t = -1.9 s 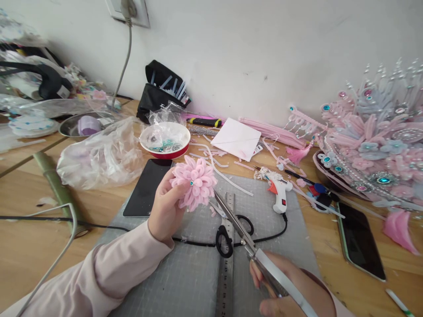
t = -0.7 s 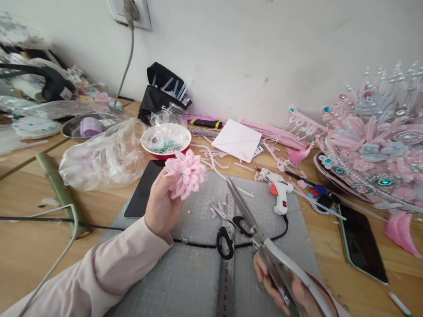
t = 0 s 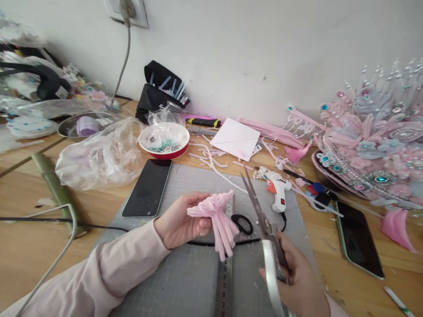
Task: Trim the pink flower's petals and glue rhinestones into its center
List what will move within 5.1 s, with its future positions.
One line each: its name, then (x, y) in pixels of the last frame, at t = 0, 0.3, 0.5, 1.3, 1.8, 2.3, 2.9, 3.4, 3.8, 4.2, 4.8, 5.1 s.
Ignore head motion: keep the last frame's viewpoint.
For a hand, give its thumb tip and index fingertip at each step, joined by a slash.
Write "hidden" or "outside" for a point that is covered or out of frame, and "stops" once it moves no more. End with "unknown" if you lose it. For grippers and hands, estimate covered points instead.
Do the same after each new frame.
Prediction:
pink pipe-cleaner flower: (215, 216) (224, 243) (227, 233) (215, 190) (202, 184) (203, 187) (196, 178) (198, 181) stops
large silver scissors: (268, 240) (261, 243) (264, 240) (253, 237) (252, 236) (250, 236) (251, 230) (251, 230) (251, 229) (251, 229) (251, 230) (250, 233)
left hand: (212, 197)/(218, 205) (218, 200)/(236, 238) (209, 191)/(241, 224) (210, 191)/(215, 192) (197, 180)/(205, 172) (197, 182)/(207, 176) (190, 173)/(202, 170) (194, 177)/(205, 173) stops
right hand: (257, 266)/(260, 238) (249, 268)/(250, 245) (252, 271)/(250, 244) (250, 272)/(255, 255) (259, 263)/(266, 255) (261, 259)/(266, 253) (271, 249)/(268, 237) (273, 246)/(267, 236) (273, 247)/(267, 235) (274, 245)/(267, 234) (271, 251)/(259, 237) (265, 257)/(261, 249)

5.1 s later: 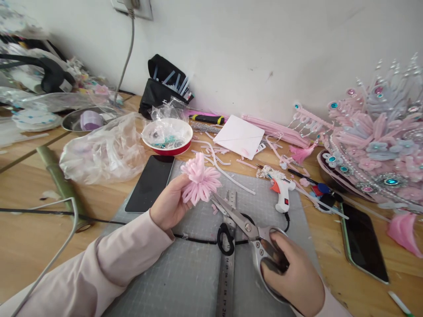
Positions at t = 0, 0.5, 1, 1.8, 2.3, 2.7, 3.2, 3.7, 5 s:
pink pipe-cleaner flower: (201, 180) (201, 179) (199, 178) (201, 181) (199, 180) (199, 183) (199, 182) (199, 180) (198, 169)
large silver scissors: (252, 232) (255, 232) (256, 228) (255, 228) (251, 235) (253, 241) (254, 239) (257, 230) (267, 245)
left hand: (197, 173)/(207, 168) (197, 174)/(206, 171) (196, 172)/(205, 171) (197, 174)/(207, 172) (198, 171)/(207, 167) (201, 172)/(210, 165) (201, 172)/(205, 160) (197, 172)/(202, 162) (207, 180)/(203, 172)
right hand: (267, 256)/(264, 249) (268, 255)/(270, 238) (270, 246)/(276, 244) (272, 248)/(272, 236) (266, 255)/(261, 241) (261, 262)/(261, 253) (255, 262)/(263, 246) (269, 249)/(274, 235) (296, 279)/(256, 283)

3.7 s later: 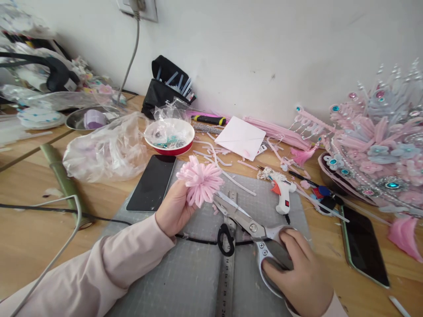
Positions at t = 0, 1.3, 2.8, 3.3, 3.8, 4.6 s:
pink pipe-cleaner flower: (200, 180) (201, 169) (208, 176) (200, 175) (200, 175) (186, 167)
large silver scissors: (257, 231) (268, 246) (251, 255) (251, 258) stops
left hand: (199, 173)/(204, 163) (209, 180)/(205, 172) (216, 188)/(214, 178) (210, 187)/(198, 166) (210, 186)/(199, 166) (199, 177)/(189, 161)
right hand: (270, 251)/(275, 237) (296, 281)/(256, 284) (278, 294)/(248, 295) unknown

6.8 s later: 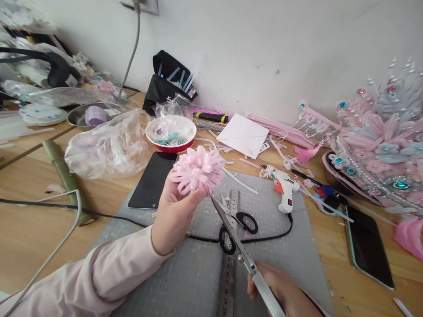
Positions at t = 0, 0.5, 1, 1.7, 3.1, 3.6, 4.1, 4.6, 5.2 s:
pink pipe-cleaner flower: (198, 171) (198, 172) (196, 172) (198, 176) (200, 180) (200, 182) (200, 182) (200, 185) (206, 186)
large silver scissors: (252, 267) (253, 263) (250, 262) (257, 272) (264, 281) (273, 297) (270, 293) (267, 288) (270, 300)
left hand: (207, 185)/(192, 159) (208, 187)/(193, 163) (208, 187)/(193, 168) (213, 192)/(201, 173) (213, 199)/(199, 178) (213, 202)/(198, 179) (216, 203)/(201, 179) (216, 207)/(198, 180) (223, 213)/(205, 182)
right hand: outside/(255, 301) (252, 316)/(256, 297) outside/(257, 301) outside/(258, 303) (264, 295)/(260, 302) outside/(246, 297) unknown

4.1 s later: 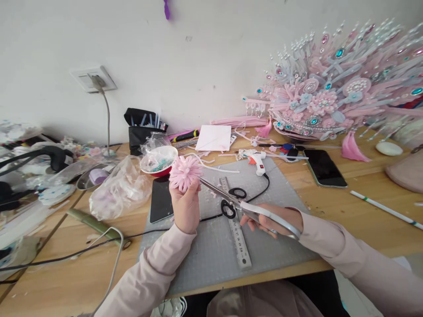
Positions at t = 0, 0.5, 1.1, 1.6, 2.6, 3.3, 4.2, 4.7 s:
pink pipe-cleaner flower: (185, 173) (185, 173) (190, 173) (189, 173) (183, 172) (196, 175) stops
large silver scissors: (243, 207) (243, 207) (241, 207) (241, 208) (254, 193) (250, 177) stops
left hand: (199, 179)/(186, 171) (199, 180)/(184, 172) (204, 182)/(189, 172) (204, 182)/(190, 174) (196, 181)/(183, 175) (207, 185)/(195, 171) (210, 187)/(198, 171) (208, 185)/(197, 173)

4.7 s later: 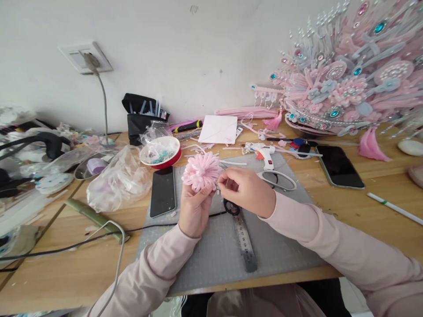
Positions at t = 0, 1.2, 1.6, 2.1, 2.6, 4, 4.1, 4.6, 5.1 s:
pink pipe-cleaner flower: (202, 172) (203, 172) (189, 166) (207, 171) (225, 176) (221, 183) (222, 182) (225, 185) (224, 167)
left hand: (213, 182)/(201, 169) (216, 184)/(201, 166) (200, 177)/(192, 172) (209, 185)/(212, 177) (209, 172)/(213, 171) (208, 173)/(210, 181) (206, 171)/(210, 178) (218, 178)/(220, 183) (208, 171)/(215, 175)
right hand: (222, 185)/(220, 188) (221, 189)/(219, 191) (222, 189)/(223, 193) (224, 172)/(217, 151) (229, 167)/(237, 173) (227, 172)/(228, 179) (228, 171)/(228, 178) (223, 172)/(222, 177) (231, 165)/(228, 152)

